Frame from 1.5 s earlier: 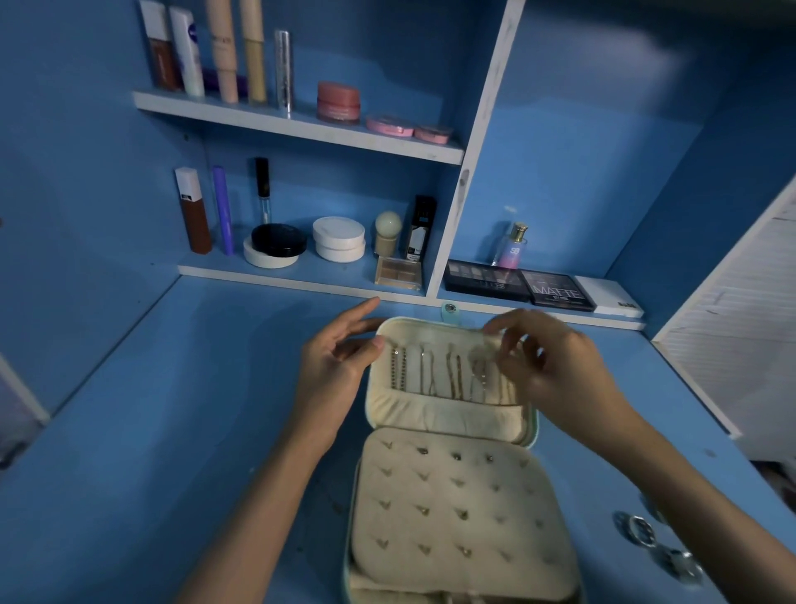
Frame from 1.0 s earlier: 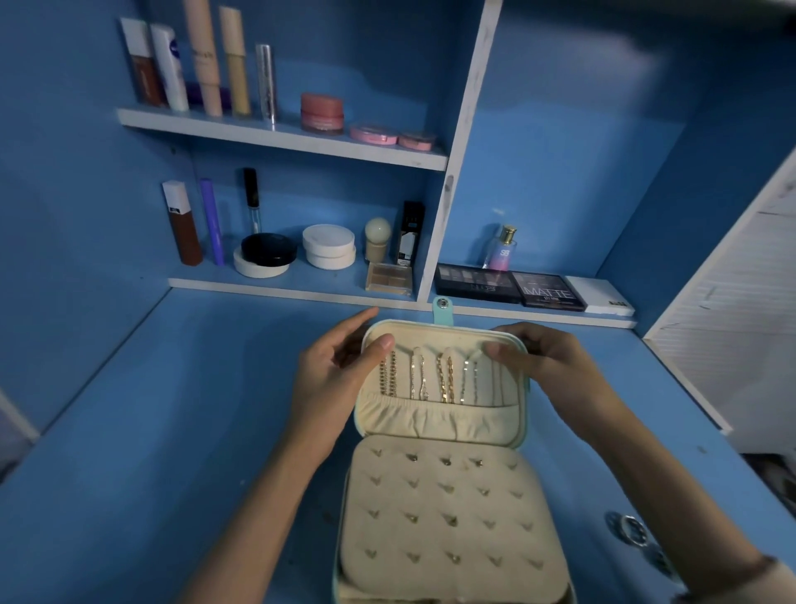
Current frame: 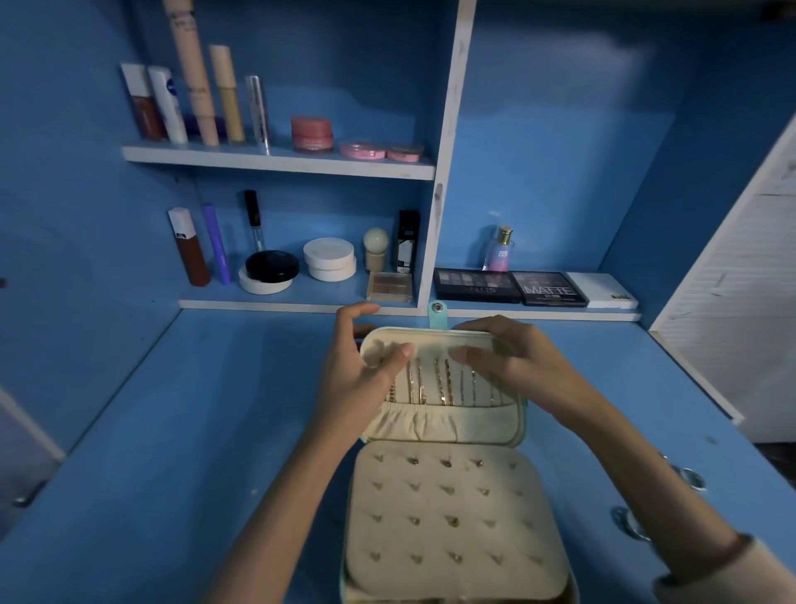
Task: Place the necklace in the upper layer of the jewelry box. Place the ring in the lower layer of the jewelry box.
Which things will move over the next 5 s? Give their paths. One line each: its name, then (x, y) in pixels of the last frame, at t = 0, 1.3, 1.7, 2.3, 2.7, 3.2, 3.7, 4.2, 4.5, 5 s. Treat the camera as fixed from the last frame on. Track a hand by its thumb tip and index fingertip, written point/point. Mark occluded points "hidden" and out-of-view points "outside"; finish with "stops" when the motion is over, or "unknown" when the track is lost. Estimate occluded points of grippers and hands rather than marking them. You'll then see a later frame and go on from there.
mint green jewelry box: (448, 476) (451, 498) (454, 510) (456, 495) (450, 488) (450, 452) (447, 441) stops
ornate silver flower ring: hidden (674, 494) (674, 494) (674, 494) (674, 494) (674, 494) (674, 494) (674, 494) (674, 494) (556, 420)
left hand: (414, 342)/(385, 304) (380, 346)/(366, 324) (373, 361)/(364, 343) (346, 379)/(367, 365) (359, 389)/(367, 348) (364, 368)/(371, 331) (369, 361)/(369, 338) (353, 355)/(356, 333) (352, 360)/(353, 335) (359, 365)/(360, 338)
right hand: (452, 349)/(450, 336) (561, 508)/(528, 485) (563, 493)/(553, 487) (530, 396)/(530, 393) (516, 387)/(503, 371) (509, 368)/(495, 355) (506, 362)/(497, 344) (636, 447)/(634, 431) (606, 517)/(600, 471) (542, 411)/(532, 396)

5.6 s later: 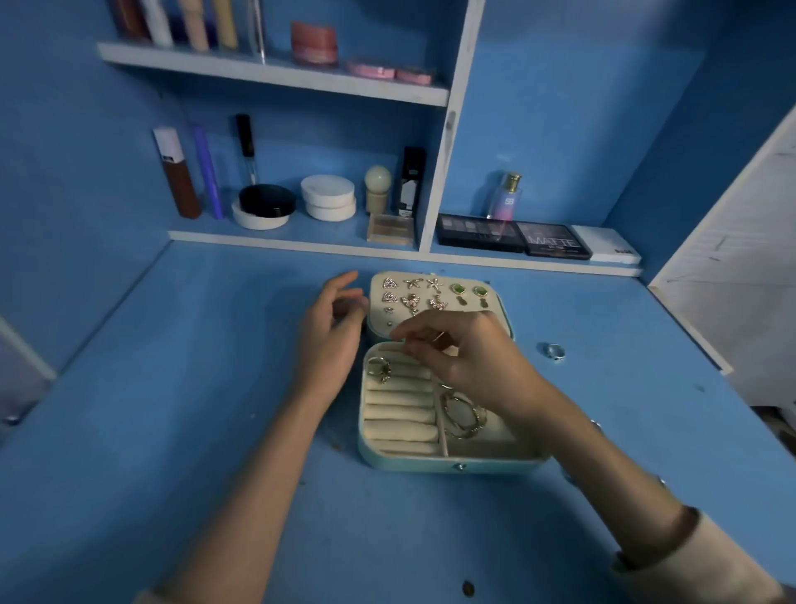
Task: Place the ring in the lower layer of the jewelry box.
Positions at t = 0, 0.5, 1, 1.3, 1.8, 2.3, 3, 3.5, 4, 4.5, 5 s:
ornate silver flower ring: (379, 367) (379, 378) (400, 353) (387, 359) (394, 358) stops
small silver ring: (553, 352) (553, 352) (553, 352) (553, 352) (559, 351) (564, 350) (420, 347) (391, 358) (377, 373) (382, 380) (383, 378)
left hand: (360, 298)/(362, 272) (361, 295)/(359, 270) (361, 293)/(360, 268) (361, 294)/(359, 268) (361, 295)/(361, 267) (362, 297)/(360, 270) (360, 364)/(374, 356) (380, 400)/(383, 390) (379, 397)/(379, 401) (378, 395)/(373, 411) (372, 404)/(389, 371)
right hand: (409, 344)/(389, 335) (369, 388)/(366, 379) (400, 356)/(390, 342) (398, 367)/(380, 359) (437, 345)/(417, 332) (548, 357)/(536, 346) (421, 350)/(407, 339) (388, 359)/(374, 349) (393, 372)/(368, 379) (396, 382)/(374, 381) (510, 361)/(483, 352)

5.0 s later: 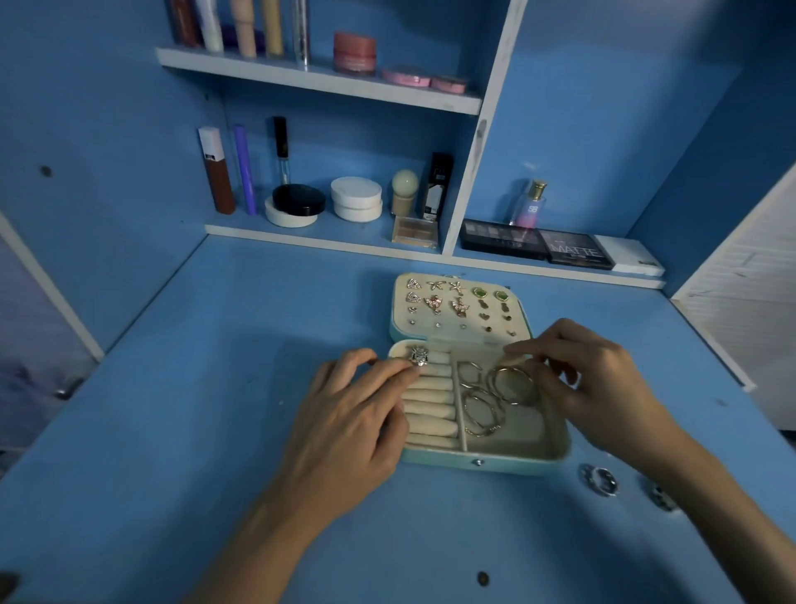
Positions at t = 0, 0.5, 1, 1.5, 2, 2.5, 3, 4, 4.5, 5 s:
silver ring with black stone: (613, 435) (617, 433) (554, 362) (437, 366) (432, 373) (439, 373) stops
wide patterned silver ring: (663, 497) (663, 497) (663, 497) (663, 497) (663, 497) hidden hidden (624, 406) (437, 371) (426, 391)
left hand: (397, 398)/(414, 368) (400, 402)/(437, 367) (398, 406)/(437, 386) (398, 408)/(431, 393) (398, 408)/(428, 395) (397, 408)/(425, 398) (396, 408)/(436, 380) (395, 403)/(419, 394) (391, 402)/(411, 407) (387, 405)/(404, 414)
right hand: (531, 365)/(505, 355) (586, 449)/(589, 428) (552, 376)/(537, 354) (447, 372)/(423, 356) (440, 376)/(425, 360) (442, 378)/(440, 371) (459, 378)/(432, 359) (614, 416)/(597, 399) (443, 376)/(419, 361) (431, 397)/(407, 380)

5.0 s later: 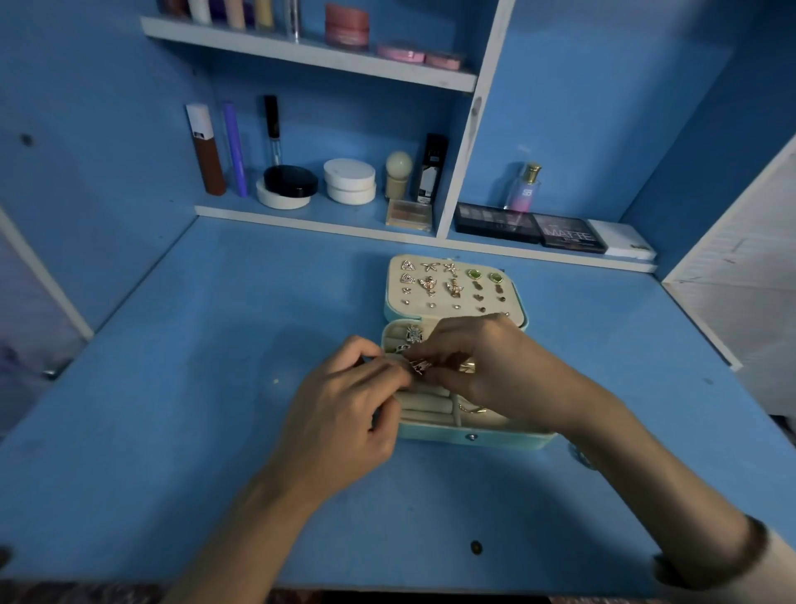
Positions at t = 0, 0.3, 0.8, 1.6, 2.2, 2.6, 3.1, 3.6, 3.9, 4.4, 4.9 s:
slim silver ring: (585, 457) (585, 457) (585, 457) (585, 457) (585, 457) (585, 457) (539, 354) (420, 362) (424, 348) (415, 373) (416, 380)
left hand: (380, 380)/(397, 390) (382, 383)/(400, 390) (383, 385)/(410, 392) (380, 385)/(407, 388) (382, 383)/(422, 361) (375, 374)/(406, 366) (377, 386)/(404, 389) (371, 380)/(387, 393) (379, 390)/(404, 396) (381, 388)/(397, 415) (381, 393)/(392, 418)
right hand: (424, 374)/(400, 357) (418, 381)/(405, 366) (421, 366)/(405, 356) (438, 370)/(408, 372) (529, 365)/(514, 361) (582, 481)/(577, 430) (540, 362)/(520, 351) (428, 364)/(417, 354) (433, 351)/(423, 343) (419, 375)/(411, 367) (427, 393)/(419, 401)

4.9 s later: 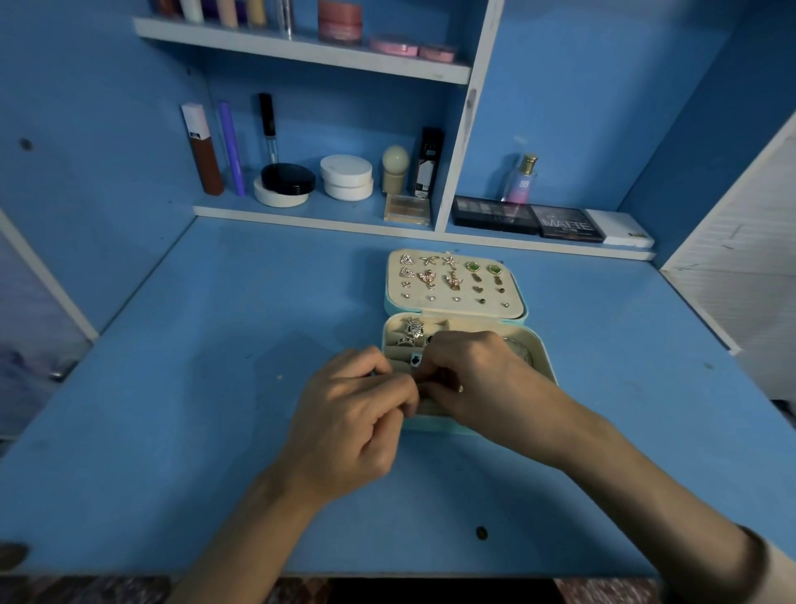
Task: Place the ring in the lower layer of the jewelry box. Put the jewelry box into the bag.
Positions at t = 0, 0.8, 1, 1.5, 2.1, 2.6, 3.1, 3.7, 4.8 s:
mint green jewelry box: (463, 344) (463, 344) (463, 344) (463, 344) (463, 344) (463, 344) (464, 335) (491, 368) (459, 292)
left hand: (384, 385)/(396, 409) (379, 375)/(394, 369) (379, 373)/(389, 380) (412, 347)/(404, 340) (396, 345)/(393, 346) (385, 261)/(390, 253) (400, 216)/(408, 215) (392, 347)/(422, 296) (403, 345)/(429, 287)
right hand: (430, 384)/(421, 392) (424, 363)/(410, 362) (423, 368)/(412, 368) (427, 336)/(415, 324) (425, 341)/(420, 340) (524, 271)/(515, 259) (521, 238)/(520, 236) (576, 364)/(552, 319) (456, 335)/(482, 301)

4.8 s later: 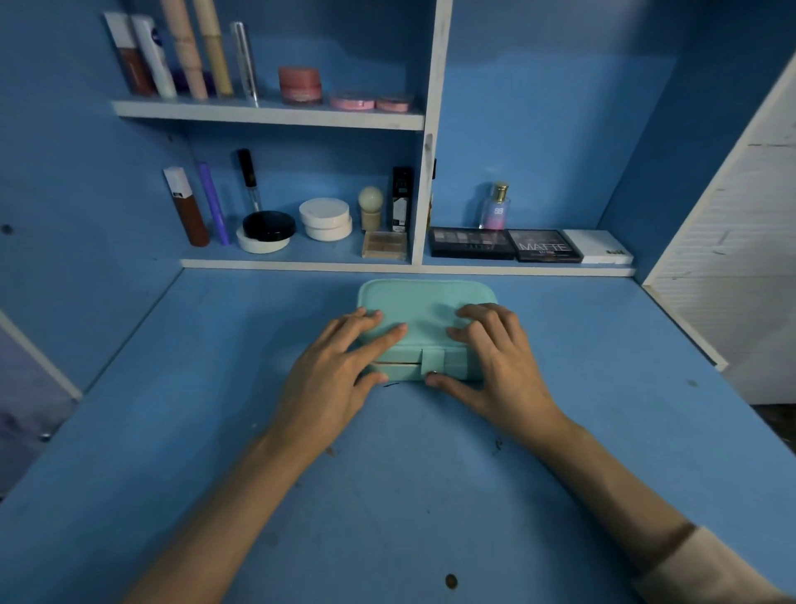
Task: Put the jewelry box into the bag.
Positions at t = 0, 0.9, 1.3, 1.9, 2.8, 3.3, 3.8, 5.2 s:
mint green jewelry box: (427, 329) (426, 328) (427, 329) (428, 332) (428, 334) (429, 254) stops
tan canvas tote bag: hidden hidden hidden hidden hidden outside outside (371, 277)
left hand: (379, 383)/(398, 325) (434, 361)/(425, 319) (433, 366)/(410, 328) (430, 365)/(412, 329) (418, 392)/(420, 332) (416, 28)/(443, 2) outside (461, 131)/(433, 145)
right hand: (427, 371)/(453, 335) (421, 373)/(439, 325) (423, 375)/(431, 325) (427, 378)/(434, 332) (457, 386)/(438, 335) outside outside (521, 255)/(525, 231)

